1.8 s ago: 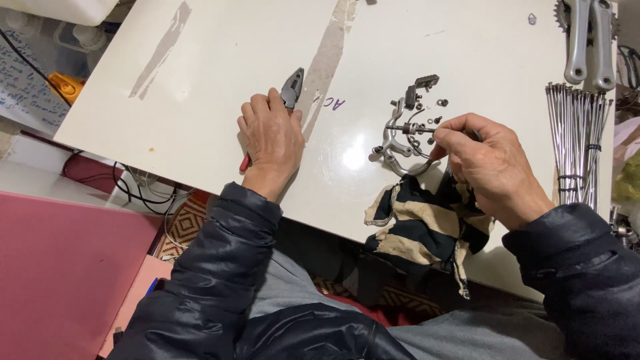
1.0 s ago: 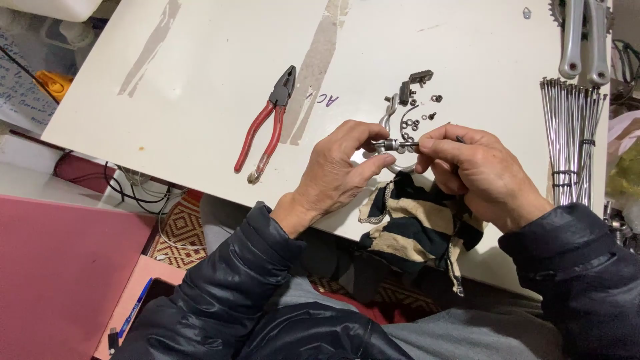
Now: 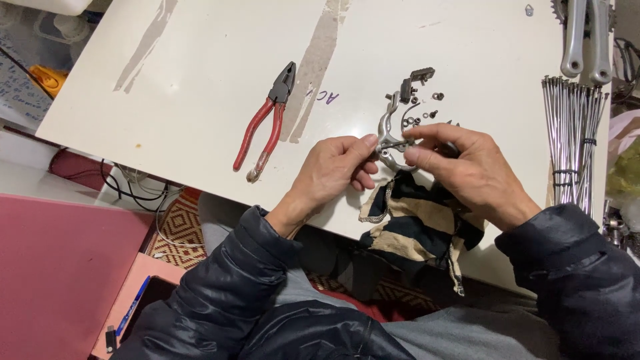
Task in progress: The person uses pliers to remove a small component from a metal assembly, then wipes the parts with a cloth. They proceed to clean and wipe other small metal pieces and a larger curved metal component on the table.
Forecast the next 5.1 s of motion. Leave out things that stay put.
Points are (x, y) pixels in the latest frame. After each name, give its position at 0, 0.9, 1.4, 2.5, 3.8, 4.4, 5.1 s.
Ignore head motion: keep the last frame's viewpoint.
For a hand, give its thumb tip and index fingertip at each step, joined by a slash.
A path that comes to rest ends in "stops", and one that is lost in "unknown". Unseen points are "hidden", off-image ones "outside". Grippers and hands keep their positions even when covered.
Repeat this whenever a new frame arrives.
long metal pivot bolt: (390, 146) (393, 149) (387, 153) (385, 156) (379, 149) (386, 153) (381, 158)
left hand: (373, 140)/(377, 164) (377, 149)/(385, 143) (366, 142)/(380, 158) (365, 146)/(374, 172) (361, 147)/(368, 157) (367, 152)/(374, 159) (371, 157)/(375, 163)
right hand: (413, 154)/(404, 144) (414, 155)/(407, 144) (409, 159)/(403, 150) (407, 165)/(400, 152) (415, 158)/(408, 150) (388, 175)/(387, 146) (395, 164)/(394, 151)

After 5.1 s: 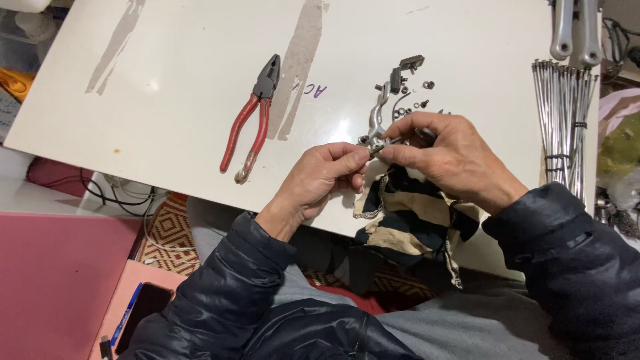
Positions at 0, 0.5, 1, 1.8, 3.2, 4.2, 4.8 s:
black and beige striped cloth: (412, 217) (412, 217) (412, 217) (412, 217) (412, 217) (425, 215) (424, 220)
silver open-end wrench: (444, 138) (444, 138) (444, 138) (444, 138) (468, 133) (501, 125) (501, 125)
dark open-end wrench: hidden hidden hidden hidden (477, 130) (505, 129) (505, 129)
short black open-end wrench: hidden hidden hidden (510, 172) hidden hidden (534, 147)
right hand: (387, 156)/(386, 142) (414, 142)/(415, 129) (411, 142)/(418, 125) (486, 134)/(485, 123) (458, 143)/(477, 148) (482, 148)/(506, 140) (489, 187)/(490, 179)

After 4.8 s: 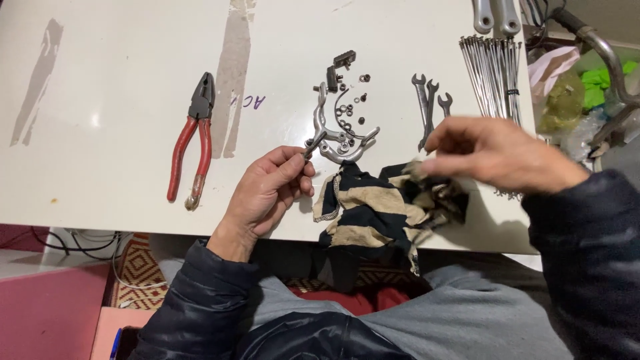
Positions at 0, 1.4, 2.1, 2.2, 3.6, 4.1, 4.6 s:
black and beige striped cloth: (385, 210) (370, 197) (369, 211) (369, 212) (380, 216) (386, 225) (374, 215)
left hand: (297, 160)/(307, 153) (340, 183)/(350, 175) (368, 183)/(372, 178) (372, 190)/(377, 181) (379, 195)/(379, 201) (371, 200)/(374, 198) (358, 189)/(360, 174)
right hand: (433, 168)/(433, 160) (410, 195)/(370, 180) (384, 176)/(382, 167) (385, 186)/(384, 182) (400, 194)/(399, 191) (394, 190)/(393, 189) (390, 186)/(380, 171)

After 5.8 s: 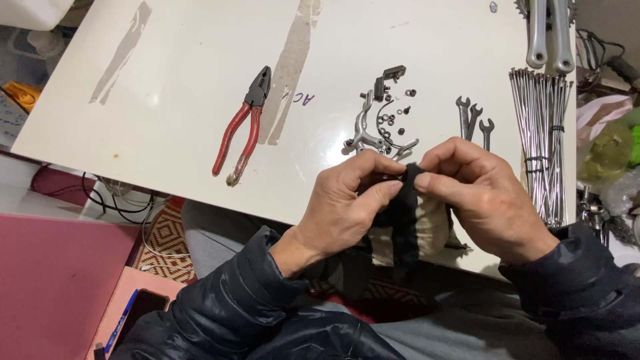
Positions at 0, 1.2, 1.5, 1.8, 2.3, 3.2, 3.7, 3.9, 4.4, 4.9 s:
black and beige striped cloth: (408, 220) (407, 233) (400, 234) (405, 234) (399, 230) (400, 227) (400, 228) (399, 223) stops
left hand: (395, 189)/(402, 178) (393, 199)/(399, 183) (395, 184)/(399, 191) (401, 198)/(403, 192) (390, 183)/(392, 194) (382, 180)/(385, 181) (384, 183)/(388, 189) (382, 181)/(386, 189) (388, 188)/(389, 181) (389, 181)/(390, 184)
right hand: (426, 185)/(423, 174) (413, 201)/(408, 209) (416, 188)/(412, 187) (418, 200)/(410, 206) (406, 196)/(404, 183) (403, 189)/(396, 177) (410, 194)/(403, 185) (410, 193)/(404, 184) (409, 191)/(402, 181) (410, 189)/(403, 176)

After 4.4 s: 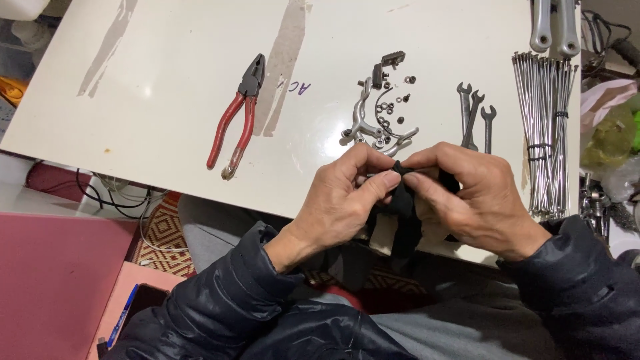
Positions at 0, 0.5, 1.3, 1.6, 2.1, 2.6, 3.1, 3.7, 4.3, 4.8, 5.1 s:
long metal pivot bolt: hidden hidden hidden (387, 159) hidden hidden hidden hidden hidden (366, 153) (364, 154)
black and beige striped cloth: (404, 215) (404, 216) (407, 207) (414, 204) (408, 205) (410, 204) (408, 203) (409, 199) (407, 196) (411, 183) (399, 198)
left hand: (392, 181)/(393, 173) (393, 173)/(394, 176) (391, 158)/(393, 161) (398, 168)/(398, 161) (400, 160)/(400, 164) (398, 163)/(397, 163) (401, 160)/(399, 159) (398, 162)/(395, 157) (390, 151)/(391, 153) (357, 151)/(361, 146) (367, 156)/(372, 153)
right hand: (413, 183)/(406, 173) (415, 180)/(408, 168) (421, 163)/(421, 150) (432, 160)/(430, 145) (422, 163)/(421, 153) (429, 164)/(423, 154) (423, 156)/(420, 151) (425, 160)/(429, 145) (420, 153)/(426, 140) (438, 137)/(444, 119) (409, 157)/(409, 139)

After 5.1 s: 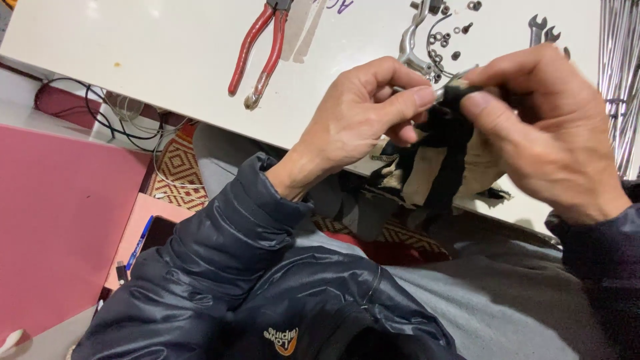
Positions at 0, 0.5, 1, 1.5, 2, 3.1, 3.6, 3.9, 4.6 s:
long metal pivot bolt: (420, 95) (436, 87) (435, 95) (433, 102) (432, 109) (420, 102) (417, 96) (415, 97) hidden
black and beige striped cloth: (450, 155) (456, 160) (456, 167) (444, 172) (452, 164) (448, 164) (456, 150) (441, 163) (471, 133)
left hand: (425, 98)/(429, 96) (450, 97)/(453, 93) (453, 108)/(451, 112) (445, 118)/(447, 114) (439, 120)/(445, 108) (431, 114)/(438, 103) (403, 102)/(410, 85) (414, 107)/(422, 89) (424, 124)/(430, 74)
right hand: (472, 105)/(478, 82) (477, 114)/(471, 88) (471, 124)/(475, 106) (466, 128)/(472, 120) (473, 127)/(473, 111) (467, 127)/(470, 105) (497, 100)/(498, 80) (458, 127)/(451, 103) (526, 76)/(526, 60)

